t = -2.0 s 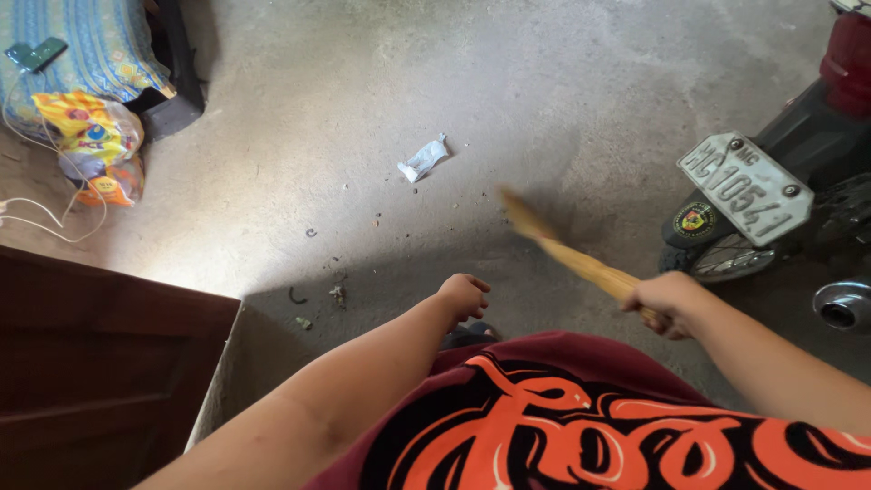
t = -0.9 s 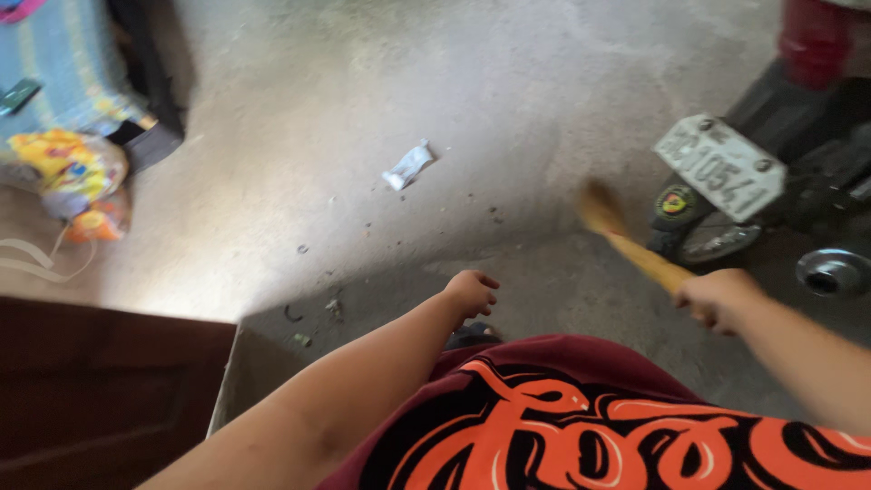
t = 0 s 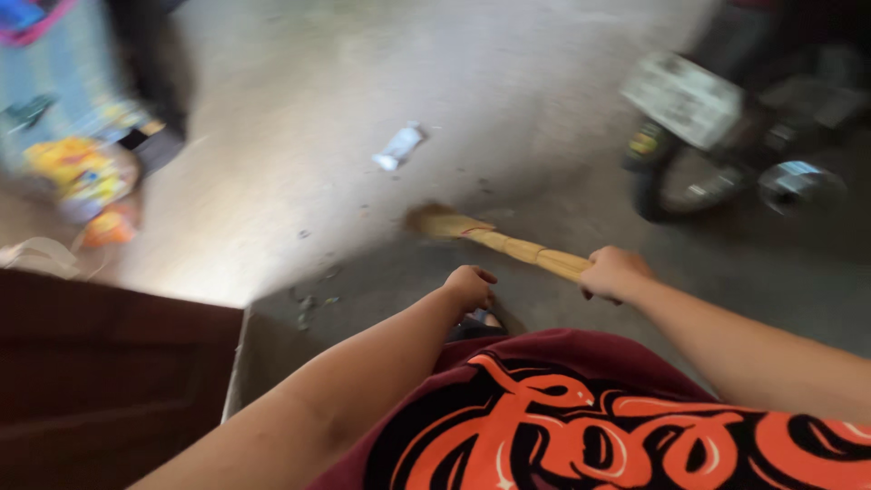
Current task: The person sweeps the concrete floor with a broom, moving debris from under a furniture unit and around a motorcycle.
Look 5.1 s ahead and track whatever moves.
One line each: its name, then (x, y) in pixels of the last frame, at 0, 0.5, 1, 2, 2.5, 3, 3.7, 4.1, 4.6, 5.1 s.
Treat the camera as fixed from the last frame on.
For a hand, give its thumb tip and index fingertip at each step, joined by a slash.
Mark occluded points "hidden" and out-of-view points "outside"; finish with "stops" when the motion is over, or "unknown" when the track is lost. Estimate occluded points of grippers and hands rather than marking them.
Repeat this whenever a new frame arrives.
yellow straw broom: (501, 242) (772, 449) (557, 349) (464, 224) (580, 155) (502, 169) (626, 123) (523, 141) (520, 124) (482, 188)
left hand: (487, 304)/(495, 284) (547, 395)/(559, 368) (525, 363)/(532, 348) (451, 240)/(461, 231) (448, 200)/(462, 196) (455, 189)/(463, 183) (524, 151)/(528, 142) (470, 165)/(472, 156) (469, 161)/(475, 154) (414, 201)/(421, 194)
right hand: (587, 294)/(589, 286) (781, 479)/outside (639, 371)/(644, 373) (530, 243)/(523, 235) (611, 189)/(618, 187) (583, 167)/(568, 163) (614, 110)/(625, 108) (555, 145)/(551, 141) (614, 141)/(601, 135) (536, 194)/(547, 191)

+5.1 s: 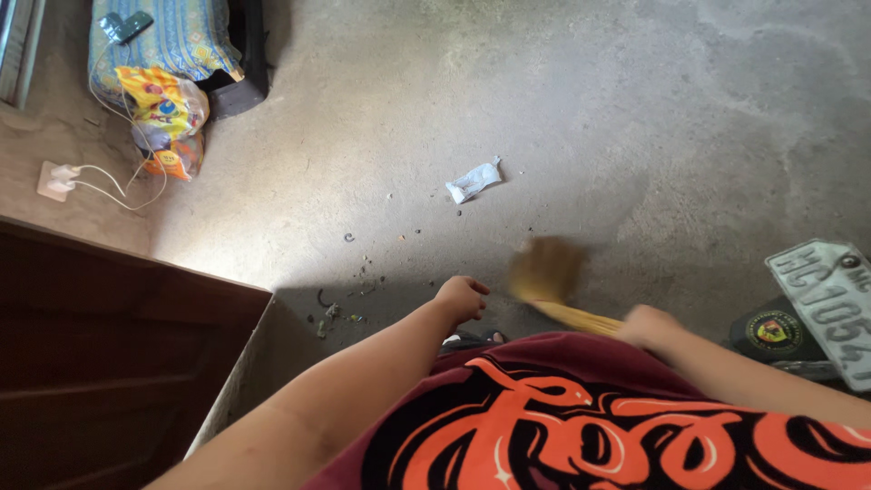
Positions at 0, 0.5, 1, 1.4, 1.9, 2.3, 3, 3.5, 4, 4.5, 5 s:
yellow straw broom: (555, 302) (611, 292) (548, 310) (556, 295) (602, 312) (499, 287) (693, 298) (558, 254) (678, 245) (541, 258) (663, 325)
left hand: (479, 304)/(488, 293) (518, 301)/(529, 291) (478, 311)/(487, 303) (517, 304)/(529, 293) (490, 324)/(501, 308) (521, 312)/(528, 302) (513, 312)/(519, 299) (546, 297)/(551, 284) (523, 310)/(530, 295) (501, 316)/(508, 302) (491, 323)/(500, 310)
right hand: (617, 341)/(630, 339) (691, 383)/(693, 370) (597, 347)/(603, 348) (658, 362)/(648, 354) (638, 352)/(642, 353) (622, 348)/(597, 318) (720, 315)/(727, 316) (674, 292)/(640, 274) (732, 279)/(741, 280) (647, 309)/(625, 280) (670, 341)/(677, 344)

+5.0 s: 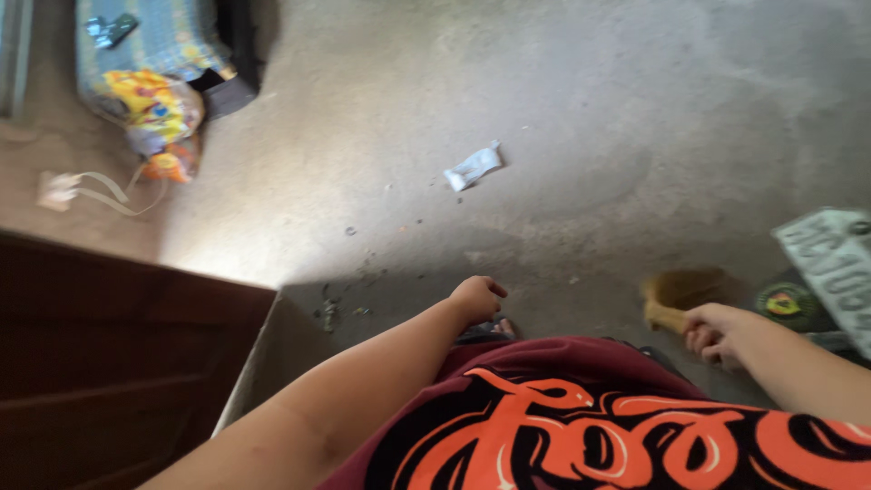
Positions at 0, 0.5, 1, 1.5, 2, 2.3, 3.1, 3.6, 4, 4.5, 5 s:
yellow straw broom: (670, 308) (485, 279) (562, 250) (632, 224) (718, 156) (685, 184) (565, 160) (638, 214) (490, 190) (756, 113) (649, 129)
left hand: (494, 312)/(503, 298) (515, 316)/(524, 304) (557, 285)/(564, 273) (600, 249)/(605, 239) (621, 236)/(628, 225) (572, 230)/(581, 219) (640, 198)/(639, 222) (524, 207)/(517, 220) (536, 204)/(528, 216) (591, 188)/(591, 196) (624, 160)/(626, 155)
right hand: (677, 324)/(684, 326) (612, 318)/(587, 295) (742, 265)/(759, 274) (703, 251)/(714, 250) (806, 207)/(806, 207) (745, 217)/(749, 220) (653, 208)/(653, 216) (652, 257)/(656, 252) (604, 216)/(581, 199) (796, 165)/(800, 168) (740, 137)/(715, 139)

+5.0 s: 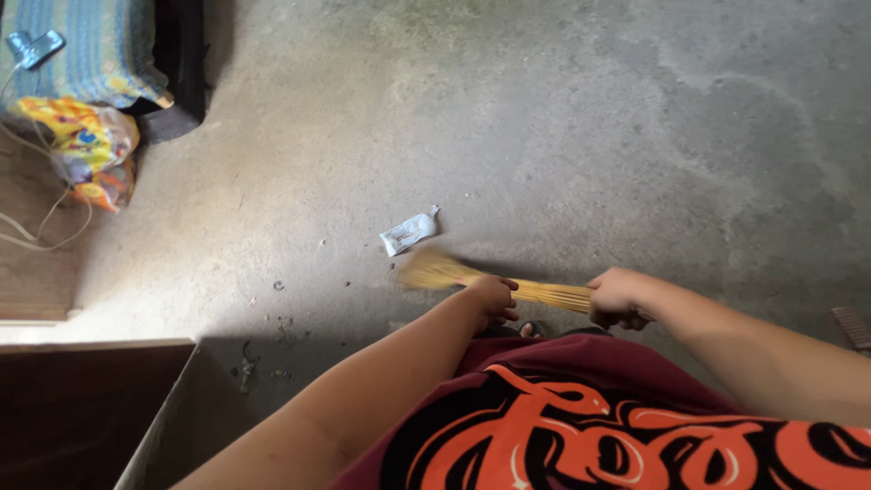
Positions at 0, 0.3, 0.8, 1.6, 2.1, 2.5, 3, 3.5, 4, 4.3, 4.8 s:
yellow straw broom: (520, 289) (581, 244) (532, 280) (580, 282) (461, 311) (574, 312) (459, 324) (634, 375) (476, 296) (612, 247) (725, 240)
white plastic wrapper: (410, 233) (410, 233) (410, 233) (410, 233) (410, 233) (410, 233) (383, 242) (386, 224) (386, 230) (363, 247) (363, 247)
left hand: (508, 299)/(516, 287) (534, 304)/(544, 290) (495, 324)/(502, 306) (432, 347)/(447, 332) (439, 343)/(452, 329) (424, 338)/(440, 328) (452, 337)/(466, 323) (433, 315)/(447, 306) (467, 302)/(481, 291) (486, 290)/(498, 281) (537, 245)/(543, 236)
right hand: (600, 321)/(582, 311) (663, 316)/(658, 304) (603, 326)/(607, 323) (604, 331)/(612, 332) (545, 383)/(537, 345) (585, 353)/(591, 359) (525, 401)/(521, 361) (651, 357)/(655, 364) (548, 331)/(550, 324) (646, 312)/(651, 315) (712, 261)/(720, 259)

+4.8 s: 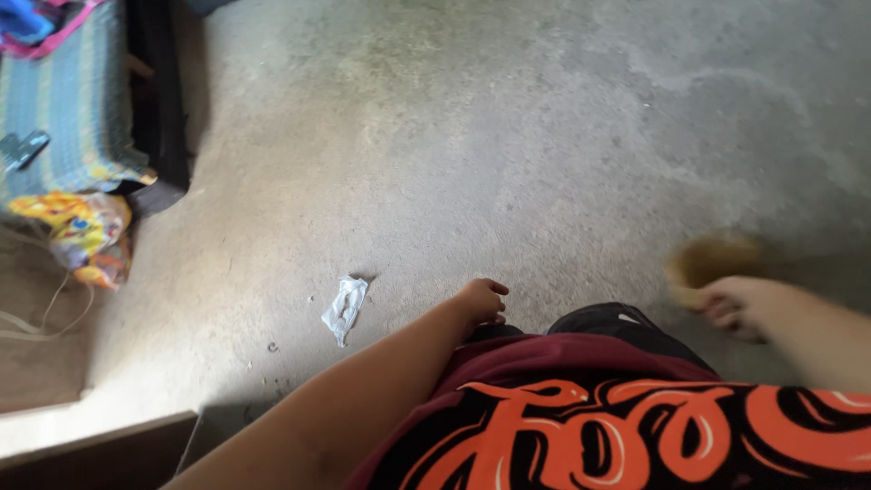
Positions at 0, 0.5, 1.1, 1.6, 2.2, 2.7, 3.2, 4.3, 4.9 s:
yellow straw broom: (705, 275) (552, 266) (674, 221) (562, 241) (506, 286) (551, 237) outside outside (600, 117)
white plastic wrapper: (346, 308) (356, 288) (330, 308) stops
left hand: (501, 305)/(508, 292) (535, 288)/(541, 273) (538, 287)/(544, 272) (530, 298)/(535, 280) (466, 341)/(471, 317) (497, 288)/(511, 276) (611, 245)/(615, 231) (699, 176)/(700, 162) (660, 97)/(657, 95)
right hand: (695, 298)/(702, 297) (654, 278)/(645, 272) (695, 259)/(700, 266) (676, 278)/(671, 273) (553, 329)/(559, 335) (654, 298)/(641, 261) (860, 244)/(860, 255) outside (675, 100)/(693, 112)

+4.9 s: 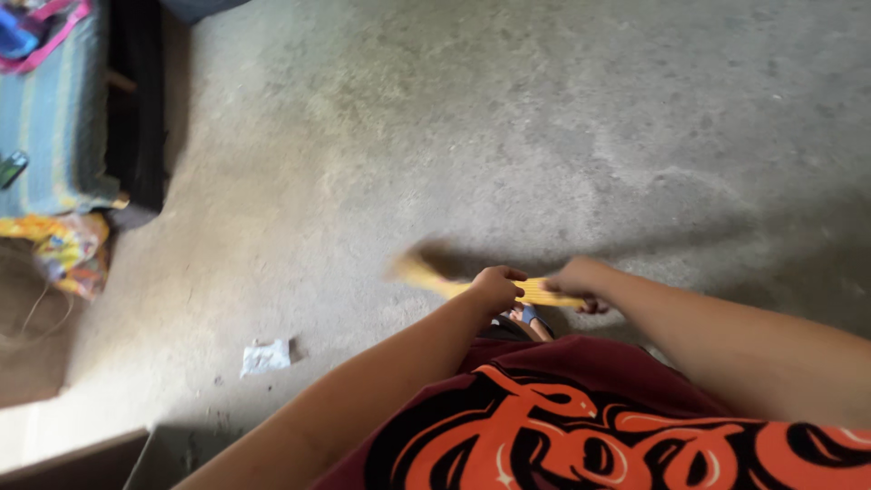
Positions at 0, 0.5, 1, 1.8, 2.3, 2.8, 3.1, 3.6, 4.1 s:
yellow straw broom: (470, 289) (741, 168) (508, 206) (504, 204) (380, 258) (486, 229) (359, 304) (432, 188) (422, 239)
left hand: (520, 292)/(526, 279) (520, 266)/(527, 251) (533, 238)/(531, 222) (456, 304)/(446, 286) (421, 316)/(420, 298) (418, 331)/(415, 314) (418, 360)/(412, 344) (423, 301)/(423, 283) (423, 324)/(420, 309)
right hand: (543, 287)/(562, 302) (775, 188)/(786, 219) (562, 168)/(582, 174) (519, 199)/(534, 202) (425, 216)/(444, 220) (499, 206)/(516, 206) (380, 265)/(397, 263) (479, 159)/(502, 163) (444, 217)/(459, 214)

